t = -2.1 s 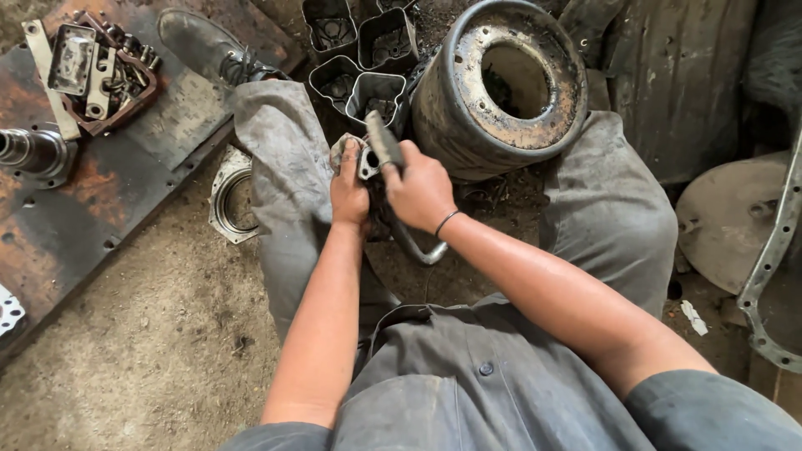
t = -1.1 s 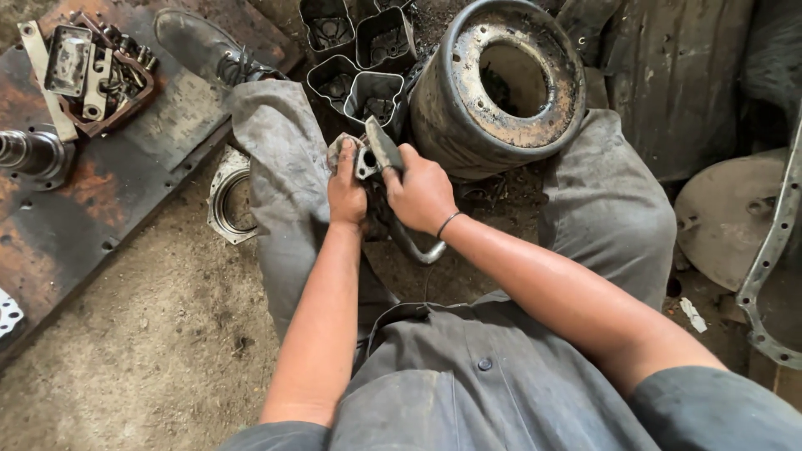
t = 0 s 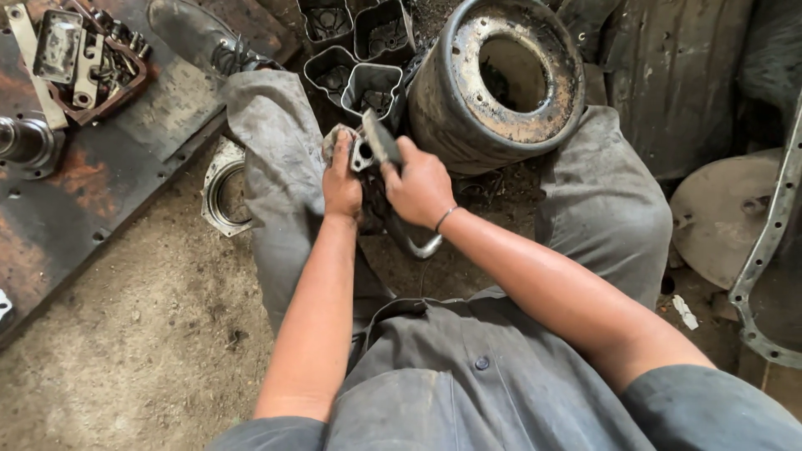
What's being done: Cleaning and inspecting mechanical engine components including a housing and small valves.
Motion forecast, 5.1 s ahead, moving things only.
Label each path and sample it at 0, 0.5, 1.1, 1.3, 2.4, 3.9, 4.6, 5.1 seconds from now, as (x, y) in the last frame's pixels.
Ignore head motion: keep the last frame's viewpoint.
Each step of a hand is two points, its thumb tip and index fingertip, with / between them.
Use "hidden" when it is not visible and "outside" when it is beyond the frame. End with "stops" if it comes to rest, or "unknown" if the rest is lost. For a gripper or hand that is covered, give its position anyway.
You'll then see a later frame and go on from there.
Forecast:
bent metal pipe with flanged ends: (393, 224) (391, 223) (378, 197) (376, 194) (397, 216) (421, 238) (412, 231) (406, 242)
scraping knife: (381, 140) (384, 161) (378, 154) (376, 163) (415, 125) (384, 138) (423, 135) (366, 151)
dirty rag: (335, 140) (357, 140) (382, 148) (386, 152) (388, 149) (421, 131) (414, 190) (433, 142)
left hand: (341, 138)/(359, 136) (337, 134)/(362, 133) (338, 134)/(363, 129) (335, 134)/(360, 128) (345, 134)/(368, 127) (413, 170)/(409, 158) (399, 177)/(399, 160) (401, 176)/(394, 157)
right hand: (385, 160)/(396, 153) (395, 179)/(399, 164) (397, 185)/(390, 150) (398, 187)/(391, 153) (387, 163)/(390, 137) (383, 164)/(394, 133) (408, 146)/(418, 151) (368, 165)/(384, 142)

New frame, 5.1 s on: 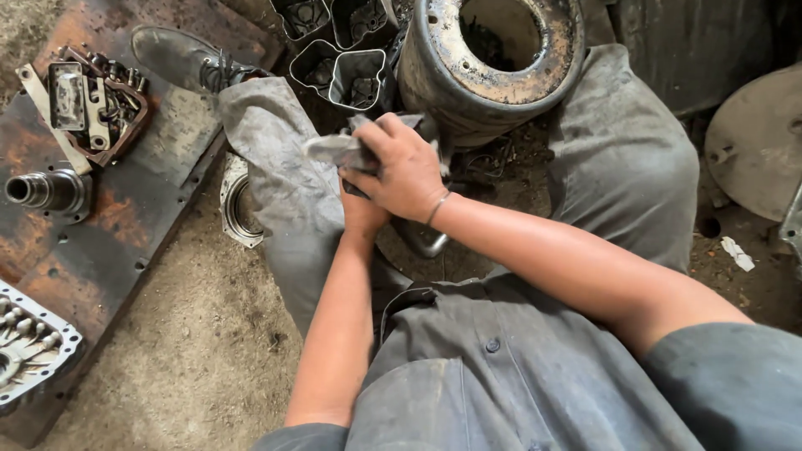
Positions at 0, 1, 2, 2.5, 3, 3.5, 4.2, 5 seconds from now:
bent metal pipe with flanged ends: (409, 233) (399, 223) (396, 220) (393, 223) (388, 232) (388, 234) (390, 236) (395, 238)
scraping knife: (343, 152) (424, 141) (393, 161) (386, 121) (432, 165) (387, 153) (397, 189) (409, 167)
dirty rag: (407, 130) (397, 182) (389, 188) (397, 191) (373, 175) stops
left hand: (392, 168)/(382, 150) (377, 155)/(367, 137) (369, 159)/(360, 137) (379, 160)/(363, 133) (379, 158)/(373, 151) (383, 159)/(377, 148) (388, 166)/(387, 153) (397, 168)/(396, 152)
right hand: (348, 165)/(360, 139) (406, 153)/(404, 161) (399, 179)/(397, 159) (381, 137)/(377, 156) (433, 177)/(427, 159) (418, 154)/(420, 149) (402, 190)/(400, 205) (433, 175)/(440, 162)

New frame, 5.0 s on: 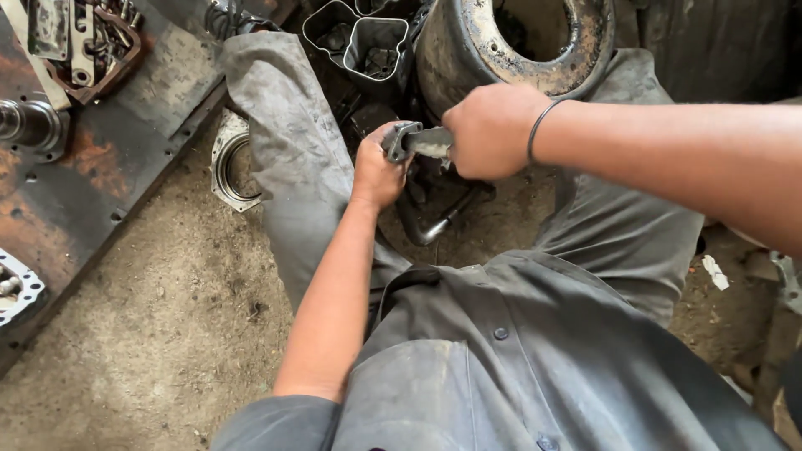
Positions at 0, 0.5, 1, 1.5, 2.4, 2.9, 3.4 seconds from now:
bent metal pipe with flanged ends: (409, 218) (395, 147) (411, 203) stops
scraping knife: (432, 143) (419, 170) (430, 143) (408, 147) (412, 157) (417, 154) (423, 126)
left hand: (416, 146)/(416, 128) (406, 133)/(406, 126) stops
right hand: (457, 154)/(465, 141) (410, 149)/(414, 172) (433, 166)/(432, 158) (419, 166)/(421, 151) (426, 179)/(432, 165) (434, 172)/(443, 161) (428, 152)/(434, 136)

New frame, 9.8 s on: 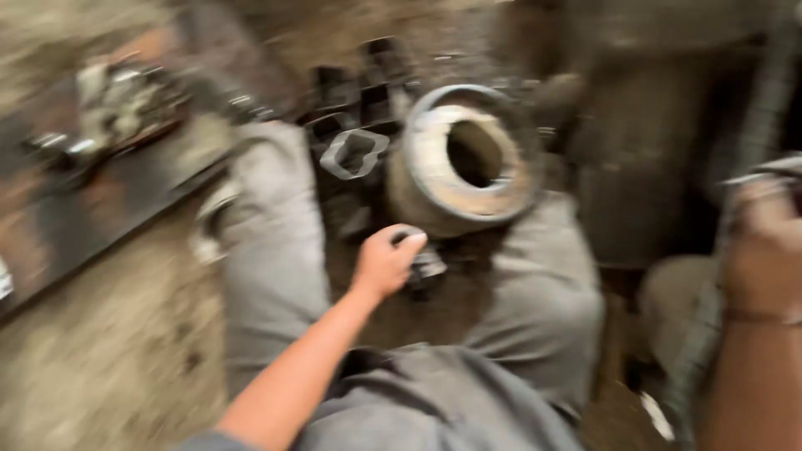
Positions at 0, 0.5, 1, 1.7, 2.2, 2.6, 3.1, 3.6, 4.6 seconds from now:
scraping knife: hidden hidden hidden (458, 205) (426, 173) (467, 191) (523, 156) (517, 111) (485, 131)
dirty rag: (424, 263) (424, 281) (434, 292) (438, 237) (478, 193) (445, 216) (488, 162) (491, 150) (461, 178)
square metal valve cover: hidden (361, 226) (384, 228) (387, 225) (393, 179) (394, 195) (440, 170) (470, 126) (357, 226)
left hand: (419, 239)/(419, 239) (414, 245)/(424, 244) (374, 228)/(370, 239) (363, 221)/(374, 221) (382, 191)/(402, 183) (362, 198)/(371, 195) (411, 170)/(420, 165) (437, 130)/(461, 143) (336, 209)/(350, 212)
right hand: (677, 219)/(679, 209) (430, 253)/(422, 258) (441, 269)/(443, 268) (449, 227)/(449, 222) (426, 187)/(444, 169) (460, 203)/(472, 197) (499, 159)/(506, 156) (504, 126)/(515, 132) (474, 148)/(484, 149)

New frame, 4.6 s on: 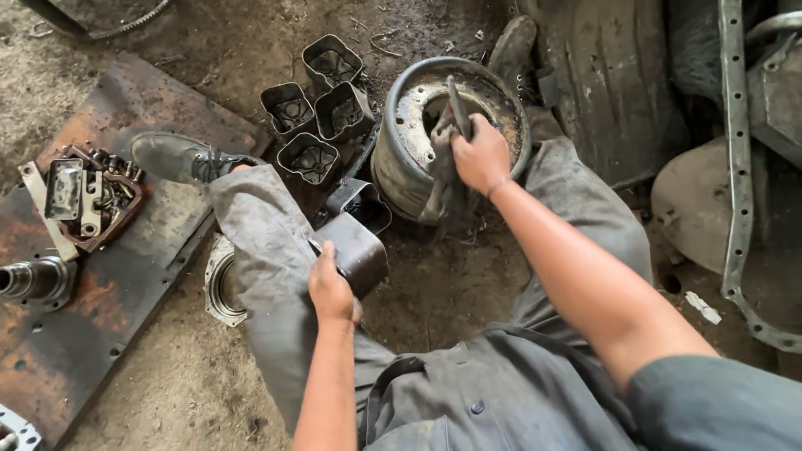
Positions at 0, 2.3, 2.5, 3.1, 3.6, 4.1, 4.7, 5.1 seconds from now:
scraping knife: (460, 110) (432, 159) (381, 193) (388, 216) (410, 214) (531, 127) (533, 126) (523, 119)
dirty rag: (449, 169) (422, 197) (383, 262) (404, 345) (397, 274) (388, 190) (442, 204) (442, 204)
square metal valve cover: (351, 253) hidden hidden (312, 218) (345, 181) (352, 143) (424, 103) (467, 109)
right hand: (455, 133)/(463, 130) (420, 191)/(426, 185) (373, 231)/(386, 211) (377, 271)/(374, 258) (404, 228)/(396, 227) (531, 152)/(531, 147) (524, 141)/(515, 142) (520, 141)/(513, 134)

